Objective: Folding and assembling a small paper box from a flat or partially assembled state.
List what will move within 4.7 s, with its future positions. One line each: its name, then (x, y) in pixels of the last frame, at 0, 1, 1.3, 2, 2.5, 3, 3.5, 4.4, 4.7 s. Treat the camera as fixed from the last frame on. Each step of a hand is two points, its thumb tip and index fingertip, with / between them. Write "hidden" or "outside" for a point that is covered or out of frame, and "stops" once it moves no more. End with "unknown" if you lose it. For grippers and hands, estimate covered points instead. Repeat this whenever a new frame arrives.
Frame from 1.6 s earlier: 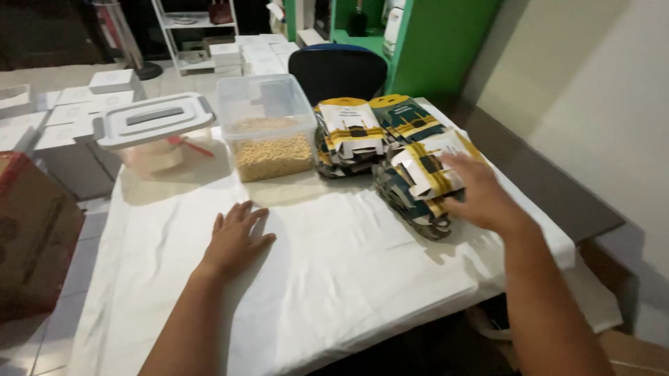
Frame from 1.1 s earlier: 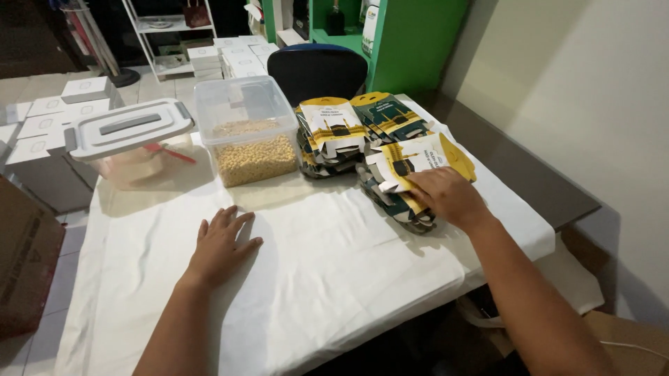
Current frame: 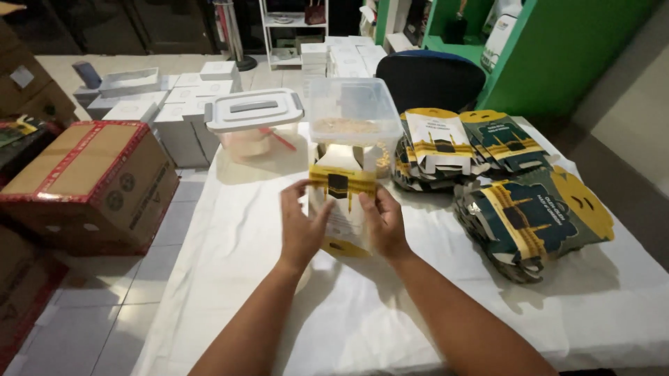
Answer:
white and yellow paper gift box: (342, 201) (342, 206) (338, 194) (355, 208) (352, 208) (350, 205) (342, 212) (344, 203) (343, 204)
left hand: (333, 201)/(308, 180) (357, 240)/(319, 172) (357, 224)/(322, 173) (357, 234)/(345, 177) (351, 227)/(345, 174) (336, 217)/(328, 171) (327, 223)/(340, 214) (339, 209)/(334, 198) (326, 190)/(329, 175)
right hand: (361, 193)/(357, 202) (366, 215)/(354, 169) (368, 208)/(372, 162) (358, 214)/(358, 195) (347, 226)/(361, 189) (360, 204)/(362, 193) (339, 229)/(349, 209) (351, 208)/(354, 185) (376, 203)/(381, 174)

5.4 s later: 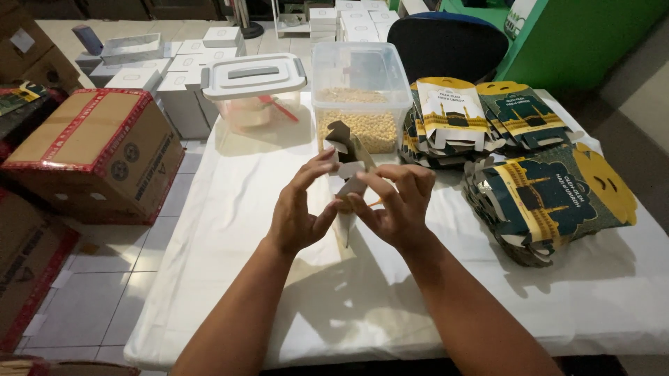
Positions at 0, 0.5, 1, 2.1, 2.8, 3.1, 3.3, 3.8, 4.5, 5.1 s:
white and yellow paper gift box: (346, 183) (343, 178) (358, 172) (344, 185) (343, 171) (353, 179) (351, 179) (351, 179) (336, 180) (331, 180)
left hand: (342, 199)/(335, 167) (343, 195)/(340, 176) (346, 194)/(334, 158) (346, 200)/(338, 188) (331, 186)/(318, 171) (344, 194)/(344, 178) (340, 192)/(342, 177) (347, 197)/(342, 182) (337, 194)/(338, 183) (341, 199)/(340, 188)
right hand: (348, 197)/(360, 175) (346, 200)/(356, 181) (375, 179)/(381, 140) (348, 194)/(344, 185) (382, 176)/(376, 163) (344, 188)/(365, 145) (344, 185)/(347, 185) (348, 179)/(350, 183) (349, 193)/(340, 174) (341, 187)/(343, 180)

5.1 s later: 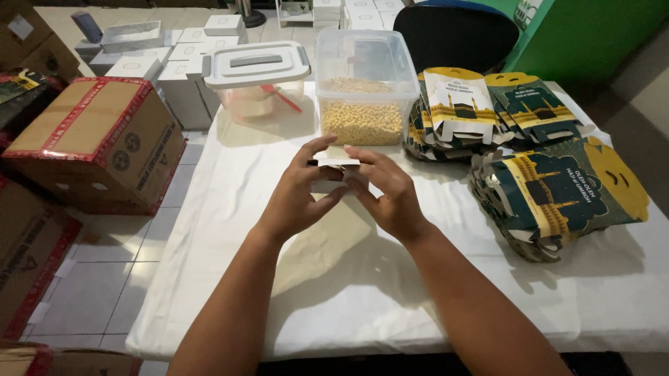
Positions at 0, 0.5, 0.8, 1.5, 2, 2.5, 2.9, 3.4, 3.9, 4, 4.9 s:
white and yellow paper gift box: (336, 172) (338, 164) (338, 166) (350, 174) (355, 169) (355, 169) (342, 172) (349, 160) (343, 131) (352, 163) (344, 181)
left hand: (346, 192)/(345, 181) (333, 169)/(321, 150) (325, 162)/(300, 139) (362, 215)/(342, 158) (359, 204)/(344, 172) (368, 204)/(348, 164) (329, 180)/(323, 143) (337, 178)/(316, 146) (326, 156)/(292, 142) (334, 172)/(293, 134) (355, 206)/(330, 135)
right hand: (346, 180)/(347, 172) (352, 175)/(357, 149) (352, 178)/(377, 147) (374, 199)/(361, 153) (354, 178)/(371, 135) (350, 184)/(371, 133) (343, 192)/(363, 141) (353, 181)/(386, 143) (381, 151)/(402, 130) (386, 149)/(399, 132) (365, 177)/(365, 175)

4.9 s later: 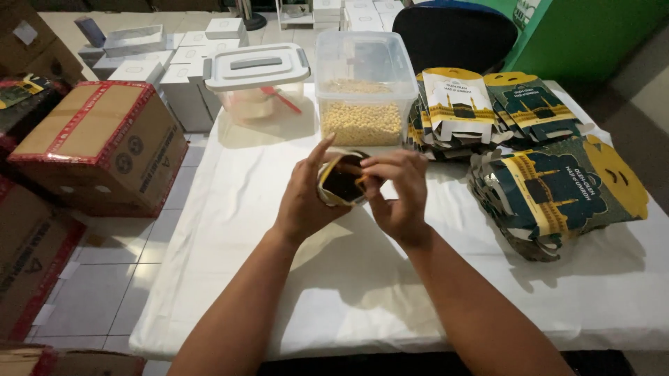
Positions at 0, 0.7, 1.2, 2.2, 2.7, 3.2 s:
white and yellow paper gift box: (343, 180) (335, 180) (338, 185) (339, 182) (337, 197) (335, 188)
left hand: (354, 205)/(329, 135) (314, 168)/(320, 142) (317, 164)/(313, 165) (314, 157)/(328, 157) (326, 173)/(311, 156) (310, 240)/(301, 204)
right hand: (364, 176)/(364, 174) (360, 171)/(360, 163) (370, 168)/(370, 166) (358, 168)/(360, 154) (351, 173)/(360, 155) (379, 228)/(381, 208)

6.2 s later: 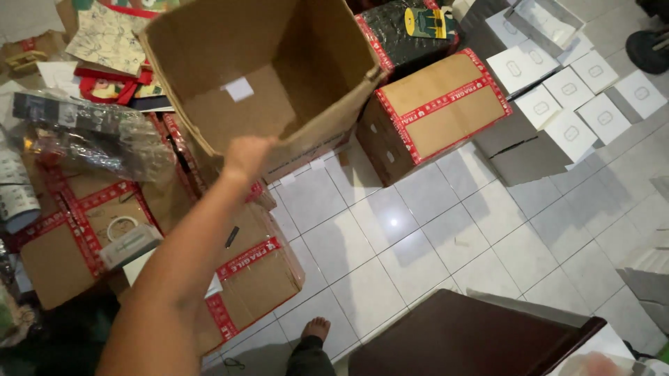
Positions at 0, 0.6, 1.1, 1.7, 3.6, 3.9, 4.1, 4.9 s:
open brown cardboard carton: (261, 78) (406, 233) (403, 265) (394, 287) (399, 298) stops
left hand: (268, 151)/(269, 154) (371, 315)/(374, 305) (355, 317)/(344, 310) (353, 346)/(346, 348) unknown

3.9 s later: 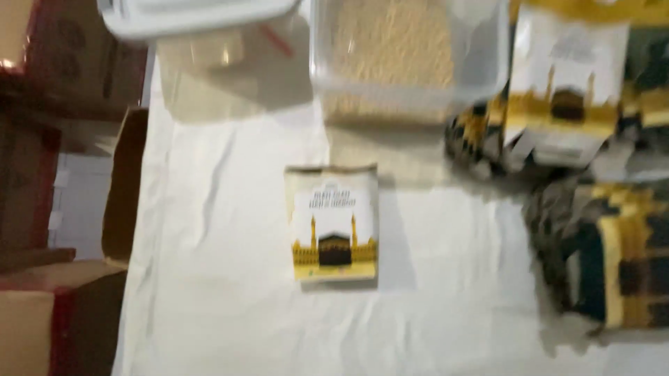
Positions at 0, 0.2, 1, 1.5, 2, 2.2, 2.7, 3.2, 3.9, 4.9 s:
white and yellow paper gift box: (332, 223) (332, 223) (332, 223) (256, 183) (109, 242) hidden hidden hidden hidden hidden
dark green and yellow paper gift box: (632, 261) (632, 261) (632, 261) (632, 261) (632, 261) (632, 261) (666, 262) outside (349, 166) (382, 190)

